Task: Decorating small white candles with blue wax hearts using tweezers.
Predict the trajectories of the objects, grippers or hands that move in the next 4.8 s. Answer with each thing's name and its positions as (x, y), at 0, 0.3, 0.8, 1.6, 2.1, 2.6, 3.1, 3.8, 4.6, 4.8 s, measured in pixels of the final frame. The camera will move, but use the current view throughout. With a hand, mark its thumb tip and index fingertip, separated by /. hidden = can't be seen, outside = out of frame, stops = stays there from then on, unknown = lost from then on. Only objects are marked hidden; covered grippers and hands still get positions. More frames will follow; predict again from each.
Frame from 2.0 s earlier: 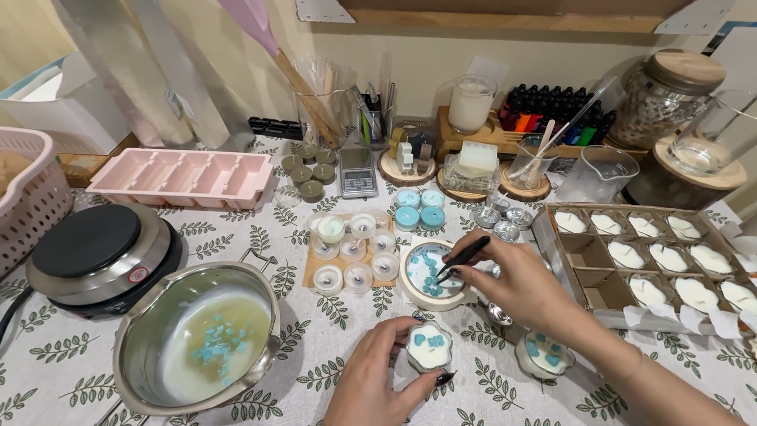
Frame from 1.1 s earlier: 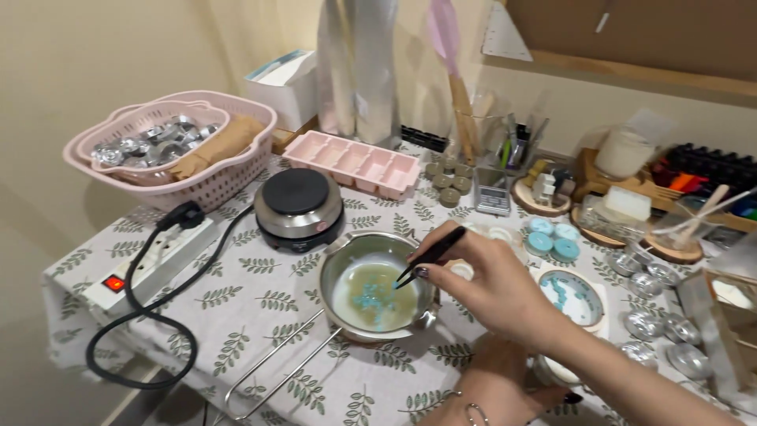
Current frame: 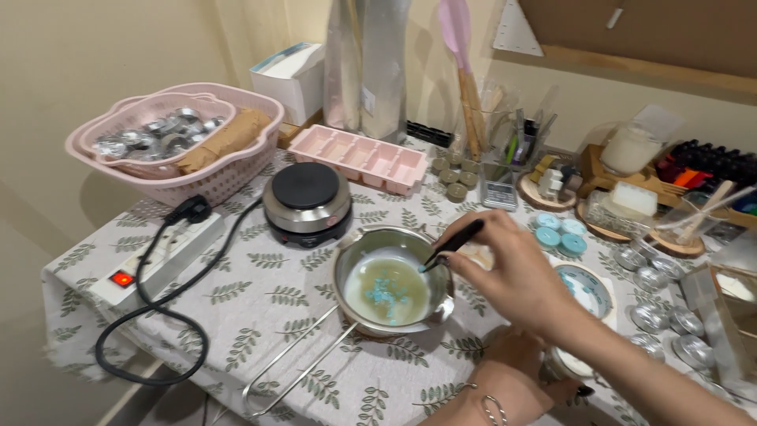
black tweezers: (453, 244) (660, 284) (628, 343) (625, 345) (698, 316) (638, 274) (611, 258) (588, 252) stops
blue wax heart: (421, 270) (470, 298) (555, 347) (549, 356) stops
left hand: (574, 389)/(547, 331) (572, 384)/(553, 331) (574, 382)/(553, 331) (576, 380)/(556, 330) (576, 379)/(554, 329) (577, 384)/(560, 325) (567, 378)/(549, 328) stops
right hand: (444, 262)/(446, 243) (630, 307)/(631, 282) (626, 361)/(619, 339) (616, 365)/(608, 342) (690, 331)/(684, 311) (637, 288)/(633, 270) (603, 267)/(597, 256) (581, 264)/(572, 248) stops

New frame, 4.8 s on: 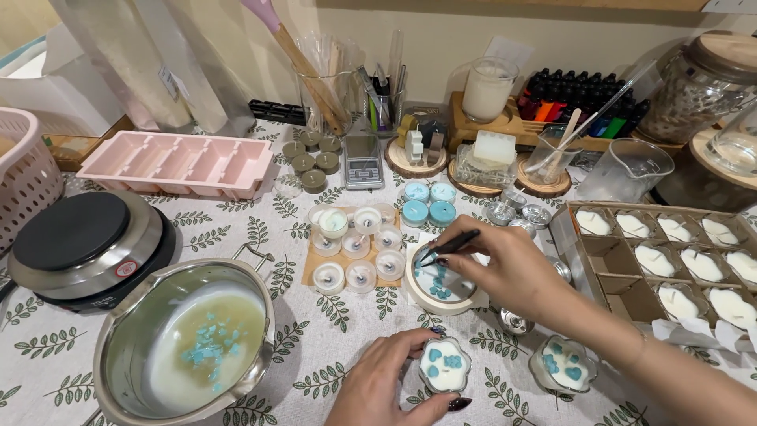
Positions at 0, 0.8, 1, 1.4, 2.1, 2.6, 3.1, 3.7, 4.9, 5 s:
black tweezers: (450, 246) (443, 243) (458, 250) (474, 259) (486, 257) (476, 262) (478, 255) (199, 315) (218, 317) (218, 315)
blue wax heart: hidden hidden hidden hidden hidden hidden (449, 278) (194, 351) (222, 352) (220, 352)
left hand: (446, 400)/(428, 335) (446, 400)/(429, 336) (445, 399)/(428, 336) (447, 400)/(428, 337) (447, 400)/(428, 338) (446, 400)/(429, 335) (447, 400)/(428, 337) (446, 420)/(424, 338) (452, 416)/(422, 334) (452, 416)/(422, 334)
right hand: (444, 262)/(436, 246) (436, 260)/(432, 248) (448, 267)/(441, 251) (463, 277)/(461, 262) (479, 275)/(473, 258) (468, 280)/(464, 260) (465, 274)/(462, 257) (196, 339)/(196, 315) (219, 341)/(217, 315) (219, 343)/(214, 312)

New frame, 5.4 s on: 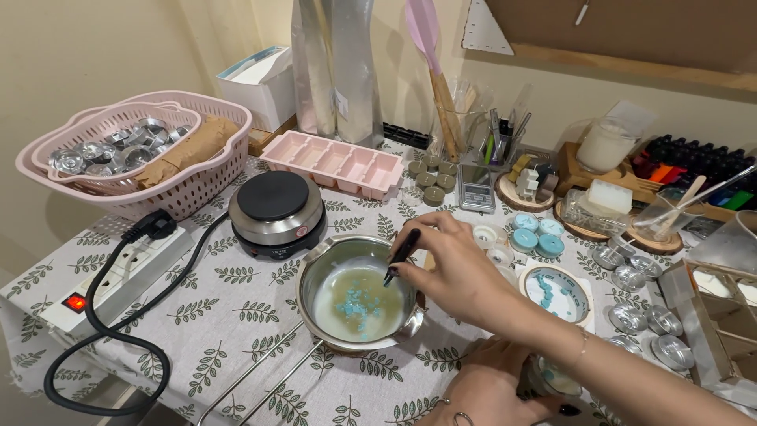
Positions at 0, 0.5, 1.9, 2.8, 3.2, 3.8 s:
black tweezers: (402, 254) (394, 260) (637, 365) (624, 371) (625, 374) (701, 355)
blue wax heart: (386, 285) (380, 290) (565, 372) (559, 378) stops
right hand: (399, 274)/(395, 256) (393, 279)/(391, 261) (631, 387)/(620, 362) (614, 393)/(606, 364) (619, 394)/(610, 368) (690, 373)/(688, 350)

